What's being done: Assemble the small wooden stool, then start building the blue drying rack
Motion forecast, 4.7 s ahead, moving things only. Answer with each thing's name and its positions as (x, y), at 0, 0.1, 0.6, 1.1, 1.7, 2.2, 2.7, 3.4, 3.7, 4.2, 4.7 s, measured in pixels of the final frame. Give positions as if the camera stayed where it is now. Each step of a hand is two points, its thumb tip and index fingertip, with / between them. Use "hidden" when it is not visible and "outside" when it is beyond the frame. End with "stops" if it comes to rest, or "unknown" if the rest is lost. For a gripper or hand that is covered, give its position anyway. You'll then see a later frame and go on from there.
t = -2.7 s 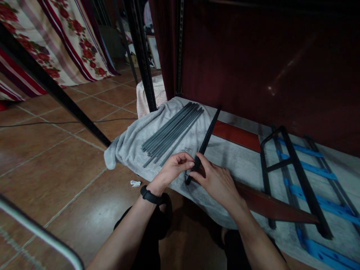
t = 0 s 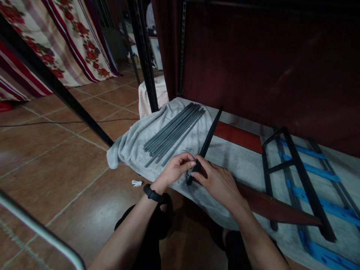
small metal hex key: (193, 159) (193, 160) (190, 169) (189, 174) stops
left hand: (197, 164)/(194, 166) (195, 161)/(194, 164) (190, 170)/(190, 173) (189, 176)/(190, 178) (186, 179)/(191, 178) (187, 179)/(191, 180) (190, 178)/(194, 178) (191, 178)/(194, 179) (188, 178)/(192, 179) (188, 177)/(193, 177) (192, 176)/(193, 174)

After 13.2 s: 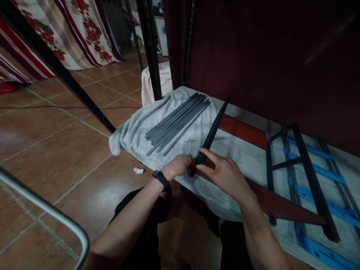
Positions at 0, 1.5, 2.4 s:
small metal hex key: (192, 165) (191, 156) (199, 154)
left hand: (190, 168)/(191, 168) (190, 158)/(192, 160) (202, 156)/(199, 156)

